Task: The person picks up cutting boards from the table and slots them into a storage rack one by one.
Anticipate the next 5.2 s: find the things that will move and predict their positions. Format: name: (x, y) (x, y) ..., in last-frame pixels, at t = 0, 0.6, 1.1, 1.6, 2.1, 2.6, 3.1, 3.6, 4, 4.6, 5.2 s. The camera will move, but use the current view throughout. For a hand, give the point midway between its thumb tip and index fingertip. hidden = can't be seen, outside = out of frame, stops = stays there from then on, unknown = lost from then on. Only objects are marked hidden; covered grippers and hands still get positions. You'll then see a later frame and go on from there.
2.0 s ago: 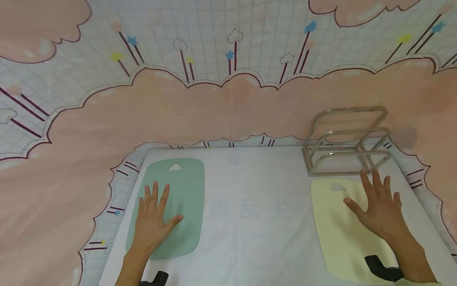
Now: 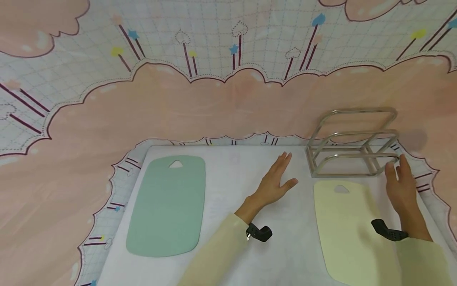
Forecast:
metal wire rack: (352, 145) (352, 145) (352, 144) (348, 143) (343, 144) (342, 144) (331, 143) (326, 144) (319, 144) (313, 146) (304, 148)
left hand: (289, 166) (307, 164) (325, 167) (329, 164) (323, 165) (323, 164) (312, 164) (306, 167) (300, 170) (291, 173) (284, 177)
right hand: (392, 160) (388, 155) (388, 156) (382, 157) (376, 156) (375, 155) (362, 154) (358, 154) (351, 155) (344, 157) (336, 159)

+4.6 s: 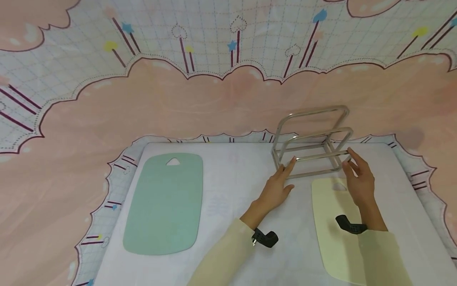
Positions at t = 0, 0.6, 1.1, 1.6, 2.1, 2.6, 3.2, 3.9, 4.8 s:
metal wire rack: (311, 144) (303, 146) (295, 149) (289, 153) (285, 153) (283, 154) (281, 155) (273, 159) (268, 161)
left hand: (289, 171) (282, 176) (273, 181) (267, 184) (263, 185) (261, 185) (258, 186) (250, 190) (240, 191)
right hand: (342, 155) (334, 157) (326, 160) (319, 164) (315, 165) (312, 165) (309, 167) (302, 173) (293, 181)

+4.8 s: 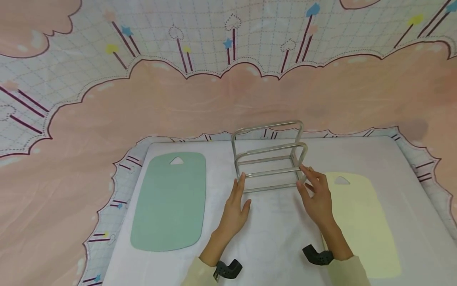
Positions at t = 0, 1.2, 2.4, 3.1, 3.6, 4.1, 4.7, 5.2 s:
left hand: (242, 187) (231, 181) (185, 182) (149, 190) (136, 194) (137, 193) (135, 193) (132, 188)
right hand: (294, 175) (283, 183) (258, 197) (211, 206) (200, 203) (199, 196) (202, 193) (198, 189)

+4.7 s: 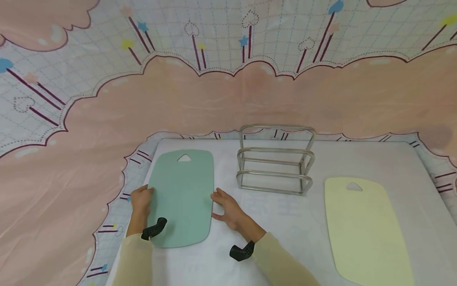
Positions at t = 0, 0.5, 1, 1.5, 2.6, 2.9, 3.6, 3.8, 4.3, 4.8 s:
green cutting board: (180, 198) (181, 193) (180, 186) (177, 178) (178, 167) (176, 162) (175, 149) (173, 144) (180, 134) (191, 130)
left hand: (145, 187) (142, 182) (143, 177) (138, 168) (139, 162) (138, 159) (135, 151) (136, 149) (143, 141) (153, 138)
right hand: (210, 191) (206, 186) (205, 179) (205, 175) (208, 163) (208, 158) (212, 146) (214, 141) (223, 131) (233, 127)

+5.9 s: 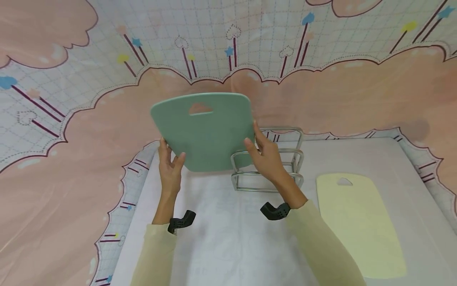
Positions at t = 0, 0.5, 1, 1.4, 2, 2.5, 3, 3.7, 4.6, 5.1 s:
green cutting board: (208, 133) (219, 131) (231, 131) (240, 130) (250, 129) (258, 130) (267, 131) (270, 129) stops
left hand: (170, 143) (181, 142) (191, 141) (198, 141) (208, 140) (214, 140) (223, 138) (226, 136) stops
right hand: (246, 129) (257, 127) (271, 128) (281, 128) (290, 127) (298, 129) (307, 129) stops

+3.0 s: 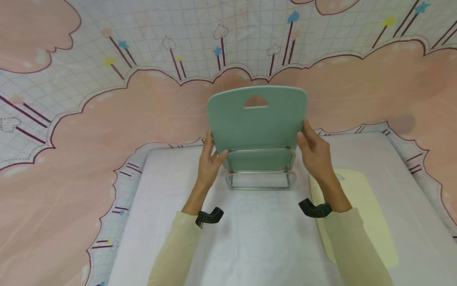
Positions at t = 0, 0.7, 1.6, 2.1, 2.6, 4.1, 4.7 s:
left hand: (214, 138) (217, 136) (218, 133) (217, 133) (218, 135) (249, 168) (288, 190)
right hand: (297, 126) (298, 124) (297, 122) (298, 122) (298, 127) (318, 156) (349, 185)

